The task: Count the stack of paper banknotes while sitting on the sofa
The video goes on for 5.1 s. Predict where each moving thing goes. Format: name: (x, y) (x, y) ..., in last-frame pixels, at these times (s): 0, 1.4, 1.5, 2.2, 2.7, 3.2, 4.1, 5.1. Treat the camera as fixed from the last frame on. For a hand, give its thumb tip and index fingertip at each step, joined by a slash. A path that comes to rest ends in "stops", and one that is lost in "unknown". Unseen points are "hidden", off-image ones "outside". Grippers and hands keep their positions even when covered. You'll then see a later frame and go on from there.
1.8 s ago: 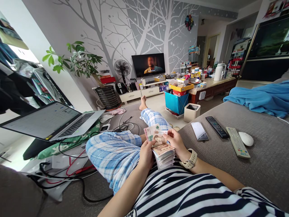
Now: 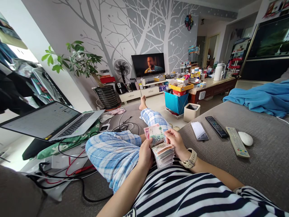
left hand: (154, 138)/(155, 136) (154, 138)/(153, 142) (154, 138)/(153, 143) (153, 138)/(154, 140) (154, 139)/(155, 138) (155, 139)/(154, 140) (153, 139)/(155, 139) (156, 139)/(155, 138)

